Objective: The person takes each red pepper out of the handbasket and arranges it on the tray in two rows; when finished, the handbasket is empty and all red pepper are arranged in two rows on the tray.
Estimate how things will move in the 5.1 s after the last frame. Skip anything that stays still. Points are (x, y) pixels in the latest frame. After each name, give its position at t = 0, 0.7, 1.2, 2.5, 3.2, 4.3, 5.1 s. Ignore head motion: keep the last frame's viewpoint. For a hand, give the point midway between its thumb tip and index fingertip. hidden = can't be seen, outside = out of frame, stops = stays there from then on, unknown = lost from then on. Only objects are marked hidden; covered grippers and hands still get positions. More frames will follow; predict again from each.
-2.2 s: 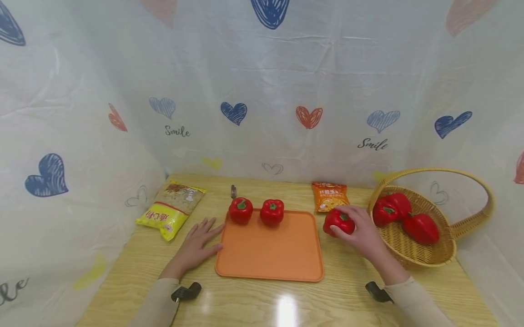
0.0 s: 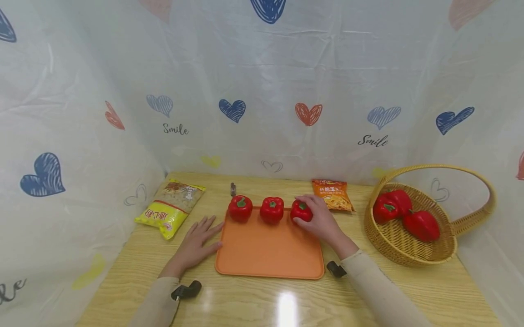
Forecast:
right hand: (293, 211) (298, 209) (308, 211) (360, 216) (384, 210) (378, 205) (378, 210)

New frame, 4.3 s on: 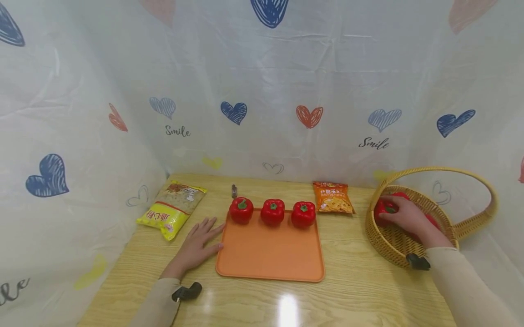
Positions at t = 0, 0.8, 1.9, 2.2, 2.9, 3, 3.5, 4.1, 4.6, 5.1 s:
red bell pepper: (386, 212) (387, 214) (393, 220) (396, 220) (389, 219) (386, 220) (367, 225) (346, 232) (327, 235) (306, 237)
right hand: (379, 207) (379, 213) (387, 219) (389, 217) (380, 218) (377, 218) (358, 225) (338, 233) (318, 236) (297, 239)

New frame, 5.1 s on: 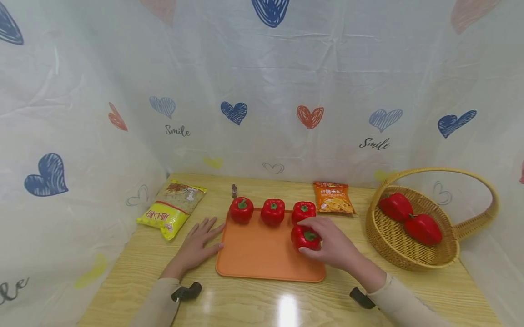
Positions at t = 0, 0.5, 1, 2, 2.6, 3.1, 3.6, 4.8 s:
red bell pepper: (306, 238) (288, 238) (269, 239) (244, 236) (241, 234) stops
right hand: (297, 240) (278, 241) (258, 243) (235, 240) (235, 238) (232, 236) (234, 236) (272, 235)

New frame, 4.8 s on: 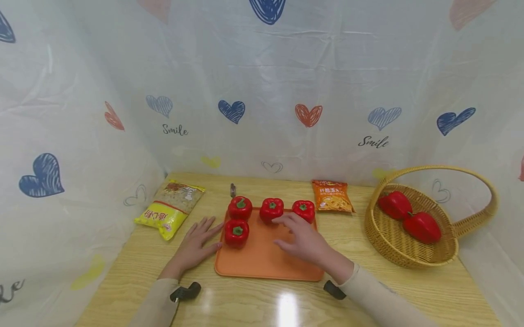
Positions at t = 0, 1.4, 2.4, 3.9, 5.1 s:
right hand: (271, 234) (330, 227) (384, 221) (411, 222) (413, 233)

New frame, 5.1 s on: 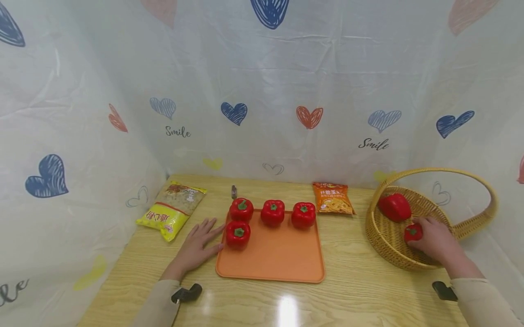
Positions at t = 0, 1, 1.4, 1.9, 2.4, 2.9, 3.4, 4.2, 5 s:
red bell pepper: (415, 233) (418, 229) (416, 228) (412, 226) (405, 225) (393, 225) (374, 229) (339, 236) (313, 239)
right hand: (414, 234) (414, 230) (412, 227) (408, 224) (401, 222) (388, 225) (370, 229) (334, 236) (306, 238)

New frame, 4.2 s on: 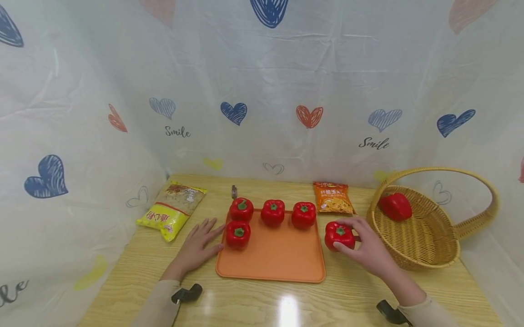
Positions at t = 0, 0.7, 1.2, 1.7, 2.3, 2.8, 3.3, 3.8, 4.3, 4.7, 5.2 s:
red bell pepper: (340, 236) (313, 239) (296, 237) (279, 236) (270, 236) stops
right hand: (335, 236) (306, 238) (290, 238) (273, 237) (264, 238) (262, 237) (264, 237) (271, 238) (285, 238) (297, 238) (321, 233)

